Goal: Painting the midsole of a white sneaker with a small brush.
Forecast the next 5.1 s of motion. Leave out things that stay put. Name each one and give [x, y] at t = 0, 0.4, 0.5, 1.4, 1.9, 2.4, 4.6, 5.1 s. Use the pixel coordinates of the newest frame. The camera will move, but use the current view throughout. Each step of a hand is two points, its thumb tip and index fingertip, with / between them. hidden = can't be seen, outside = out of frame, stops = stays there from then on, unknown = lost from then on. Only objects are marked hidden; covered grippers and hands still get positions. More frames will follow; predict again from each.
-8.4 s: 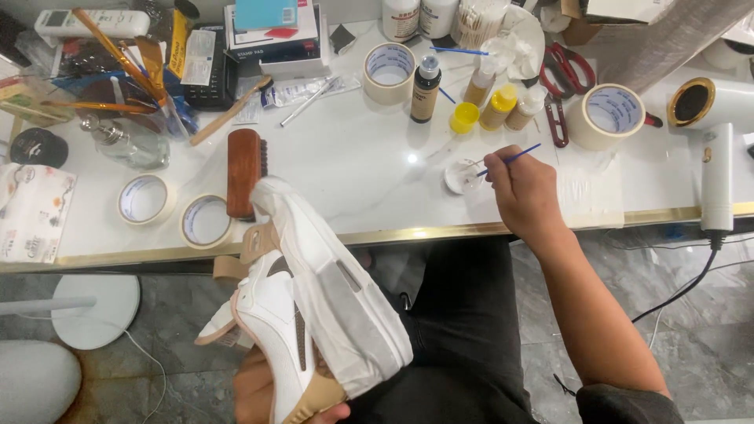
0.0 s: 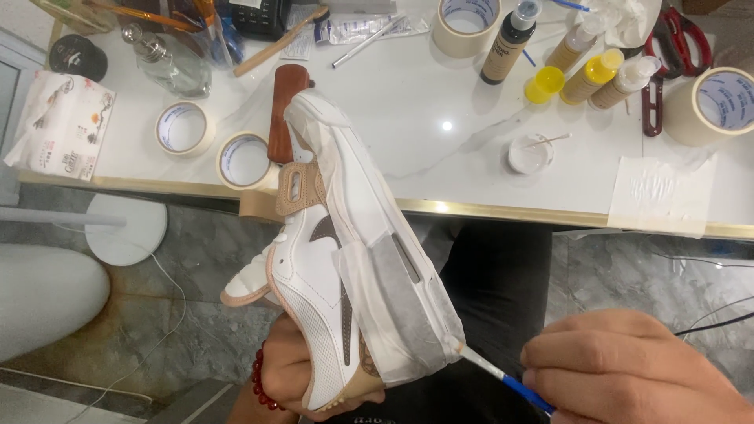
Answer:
small blue-handled paintbrush: [544, 406] [522, 422] [549, 418] outside [563, 409] [623, 358] [562, 389] [555, 399]
right hand: [535, 407]/[538, 390] [549, 416]/[539, 403] [551, 419]/[544, 401] outside/[522, 413] outside/[552, 403] [553, 344]/[549, 329] [554, 409]/[560, 391] [541, 407]/[541, 386]

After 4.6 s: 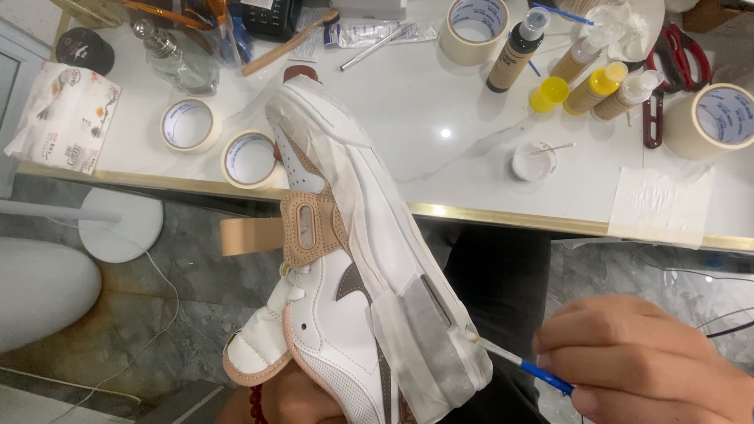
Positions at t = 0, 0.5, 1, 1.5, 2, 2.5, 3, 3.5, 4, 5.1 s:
white and tan sneaker with masking tape: hidden hidden [341, 280] [344, 287] [340, 294] [346, 295] [339, 294] [343, 300] [354, 303] [354, 292]
small blue-handled paintbrush: [565, 387] [557, 399] [507, 422] [505, 422] [498, 416] [584, 405] [502, 415] [588, 413] [591, 289] [576, 403]
right hand: [557, 407]/[563, 390] [543, 407]/[544, 386] [525, 390]/[526, 396] [513, 390]/[509, 391] [497, 409]/[500, 393] [558, 411]/[537, 371] [501, 411]/[513, 415] [550, 407]/[528, 374] [560, 288]/[534, 305] [578, 419]/[551, 384]

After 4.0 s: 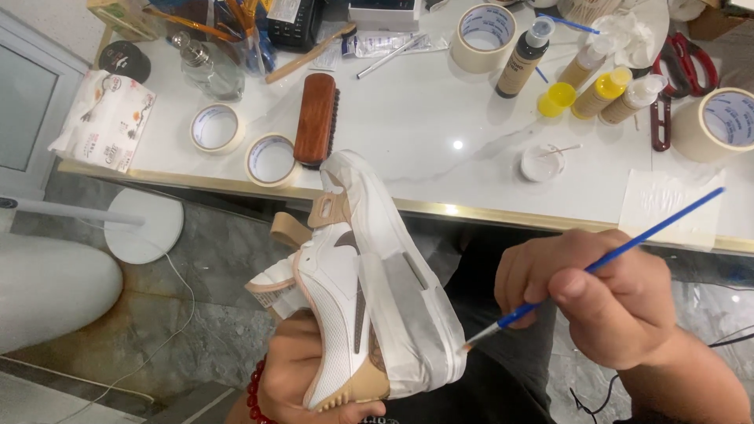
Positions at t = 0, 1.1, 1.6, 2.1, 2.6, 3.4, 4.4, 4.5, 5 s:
white and tan sneaker with masking tape: [365, 289] [366, 277] [347, 273] [351, 269] [357, 267] [363, 281] [367, 294] [372, 294] [376, 297]
small blue-handled paintbrush: [591, 269] [576, 374] [506, 395] [505, 389] [510, 377] [610, 294] [624, 223] [606, 244] [587, 207]
left hand: [380, 404]/[373, 363] [386, 402]/[387, 363] [367, 363]/[358, 335] [357, 319]/[350, 307] [357, 305]/[360, 292] [365, 323]/[365, 311] [378, 368]/[371, 342] [380, 369]/[372, 346] [393, 404]/[379, 354]
right hand: [561, 267]/[537, 286] [577, 386]/[553, 358] [501, 384]/[502, 366] [499, 374]/[505, 357] [502, 376]/[511, 365] [584, 282]/[558, 282] [588, 228]/[556, 254] [580, 240]/[552, 263] [566, 218]/[546, 246]

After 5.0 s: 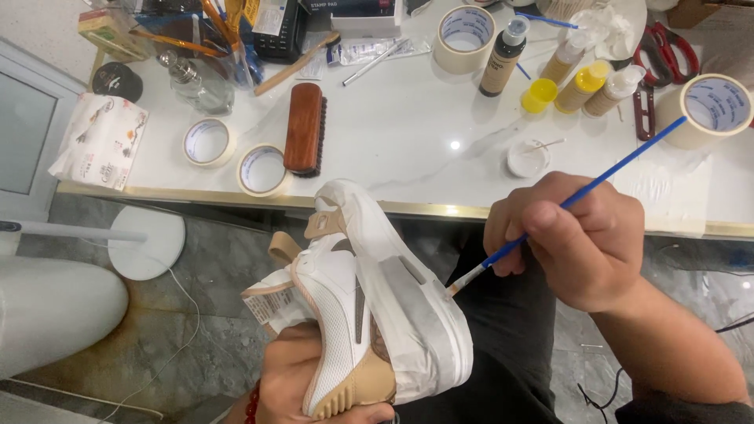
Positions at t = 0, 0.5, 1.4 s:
white and tan sneaker with masking tape: [370, 304] [348, 276] [352, 264]
small blue-handled paintbrush: [567, 205] [520, 349] [484, 371]
left hand: [390, 410]/[374, 361] [361, 331]/[351, 325] [344, 283]/[354, 251]
right hand: [547, 217]/[531, 245] [531, 377]/[522, 335] [471, 394]/[486, 362]

